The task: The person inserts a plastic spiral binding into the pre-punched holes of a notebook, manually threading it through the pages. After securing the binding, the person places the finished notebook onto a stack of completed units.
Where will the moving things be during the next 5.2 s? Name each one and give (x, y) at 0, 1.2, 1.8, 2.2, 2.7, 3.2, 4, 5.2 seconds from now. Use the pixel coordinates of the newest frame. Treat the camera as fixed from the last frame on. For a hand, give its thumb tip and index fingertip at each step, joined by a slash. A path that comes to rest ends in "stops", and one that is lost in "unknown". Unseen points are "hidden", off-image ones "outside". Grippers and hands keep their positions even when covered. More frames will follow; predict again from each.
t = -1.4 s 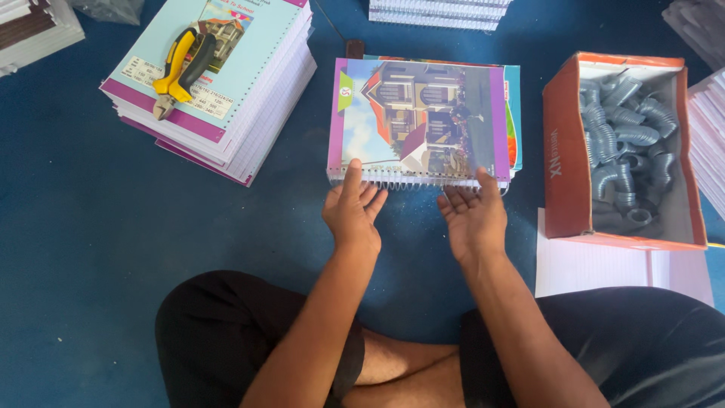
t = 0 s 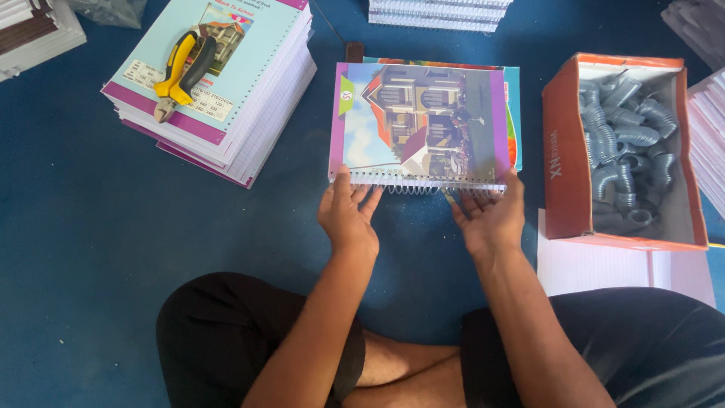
purple-edged spiral notebook with house picture: (418, 126) (420, 124) (418, 125) (424, 129) (433, 151) (435, 192) (423, 192) (417, 187)
left hand: (343, 167)/(352, 169) (346, 161)/(357, 180) (333, 162)/(348, 162) (330, 151)/(337, 146) (347, 185)/(338, 153) (317, 184)/(296, 158) (352, 191)/(335, 163) (342, 180)/(332, 162)
right hand: (513, 170)/(480, 178) (489, 178)/(474, 172) (492, 175)/(485, 170) (524, 172)/(531, 137) (516, 187)/(550, 146) (557, 196)/(591, 175) (497, 192)/(515, 151) (492, 181)/(504, 160)

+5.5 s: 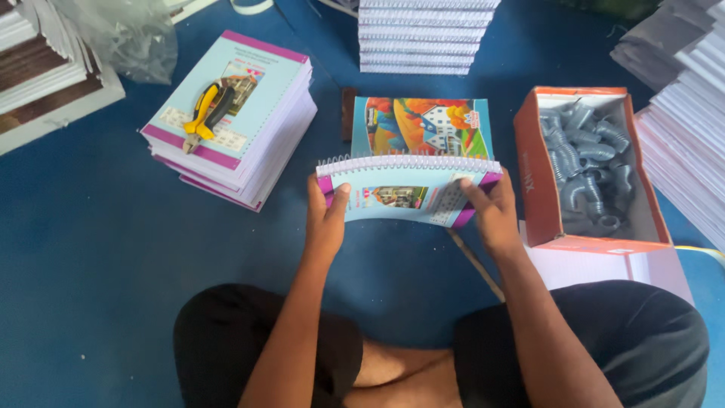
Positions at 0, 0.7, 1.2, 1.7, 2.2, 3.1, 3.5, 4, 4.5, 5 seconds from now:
left hand: (345, 185)/(335, 170) (461, 183)/(469, 154) (471, 180)/(464, 154) (494, 173)/(482, 165) (497, 177)/(494, 161) (498, 178)/(494, 159) (490, 175)/(492, 161) (492, 181)/(494, 174) (493, 176)/(500, 154) (492, 179)/(490, 165)
right hand: (466, 183)/(475, 163) (466, 184)/(475, 168) (468, 191)/(478, 166) (471, 191)/(469, 164) (514, 178)/(504, 172) (503, 174)/(497, 173) (502, 173)/(497, 176) (511, 168)/(502, 168) (513, 165)/(506, 166) (508, 167)/(502, 169)

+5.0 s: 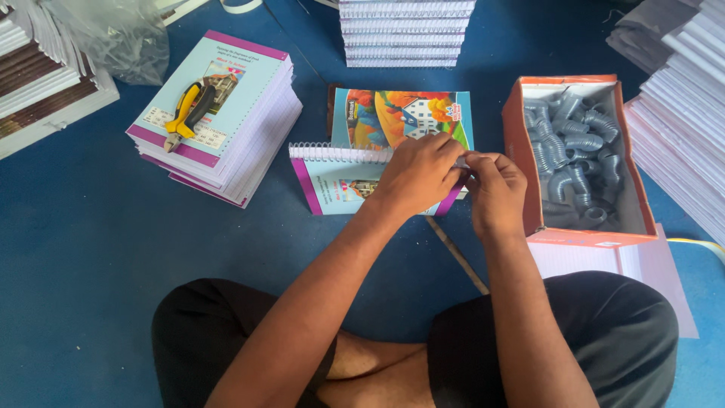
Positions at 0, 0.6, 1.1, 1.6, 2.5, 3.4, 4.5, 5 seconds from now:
purple-edged spiral notebook with house picture: (376, 179) (381, 178) (385, 188) (389, 169) (385, 209) (358, 210) (348, 212) (345, 215)
left hand: (459, 170)/(456, 156) (403, 163)/(411, 147) (377, 173)/(374, 155) (380, 162)/(362, 144) (347, 186)/(383, 166) (342, 201)/(350, 186) (429, 183)/(429, 164) (432, 185)/(424, 166)
right hand: (476, 157)/(471, 160) (451, 173)/(453, 153) (460, 162)/(467, 145) (454, 167)/(492, 155) (401, 198)/(388, 194) (454, 207)/(439, 172) (429, 199)/(425, 163) (453, 173)/(443, 173)

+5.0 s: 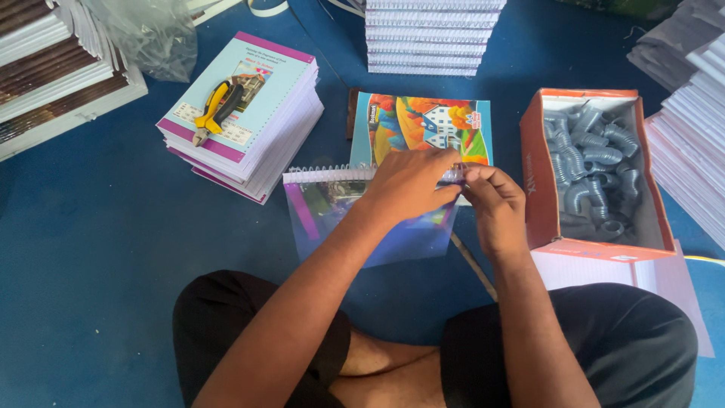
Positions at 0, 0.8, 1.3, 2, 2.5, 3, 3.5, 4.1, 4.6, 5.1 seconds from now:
purple-edged spiral notebook with house picture: (367, 211) (366, 207) (364, 206) (366, 212) (366, 211) (368, 201) (366, 201) (382, 198) (387, 197) (394, 196)
left hand: (454, 185)/(447, 167) (455, 183)/(459, 162) (456, 181)/(458, 161) (455, 182)/(455, 176) (453, 183)/(459, 164) (450, 188)/(450, 166) (449, 187)/(456, 160) (317, 182)/(313, 155) (332, 199)/(323, 180) (335, 212)/(321, 187)
right hand: (475, 175)/(465, 175) (473, 179)/(465, 175) (469, 180)/(461, 175) (469, 179)/(463, 177) (477, 174)/(469, 170) (467, 171)/(464, 171) (458, 191)/(447, 160) (443, 190)/(440, 180) (439, 195)/(448, 175) (443, 214)/(451, 194)

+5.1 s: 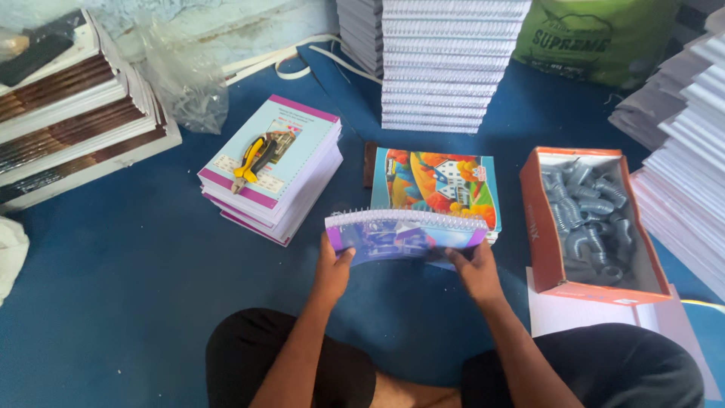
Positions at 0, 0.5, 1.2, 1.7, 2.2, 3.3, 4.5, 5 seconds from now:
purple-edged spiral notebook with house picture: (404, 236) (419, 235) (436, 217) (433, 220) (436, 220) (482, 60) outside outside
left hand: (352, 249)/(339, 227) (357, 238)/(353, 222) (382, 211)/(379, 208) (371, 216)/(370, 209) (371, 220)/(371, 226) (377, 79)/(382, 69) outside outside
right hand: (448, 252)/(455, 234) (468, 237)/(469, 233) (485, 214)/(483, 219) (488, 240)/(502, 226) (498, 243)/(491, 253) (595, 100)/(575, 93) outside outside

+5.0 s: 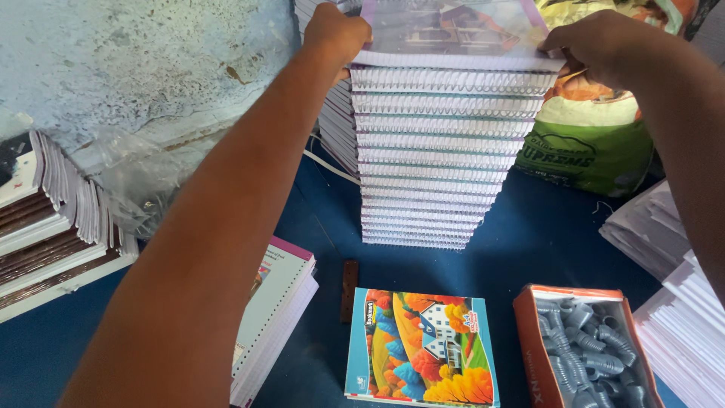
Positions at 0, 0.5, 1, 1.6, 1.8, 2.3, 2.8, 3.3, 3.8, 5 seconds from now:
left hand: (367, 33)/(356, 31) (369, 37)/(360, 44) (349, 107)/(310, 94) (396, 330)/(390, 308) (397, 360)/(393, 337) (400, 378)/(399, 363) (312, 310)/(300, 292) (287, 307)/(265, 275) (284, 303)/(267, 281) (290, 307)/(267, 278)
right hand: (569, 63)/(550, 49) (558, 78)/(537, 52) (586, 71)/(548, 104) (490, 290)/(458, 294) (457, 316)/(434, 320) (444, 334)/(433, 333) (441, 340)/(435, 332) (440, 342)/(435, 333) (398, 318)/(396, 304) (334, 271)/(321, 244)

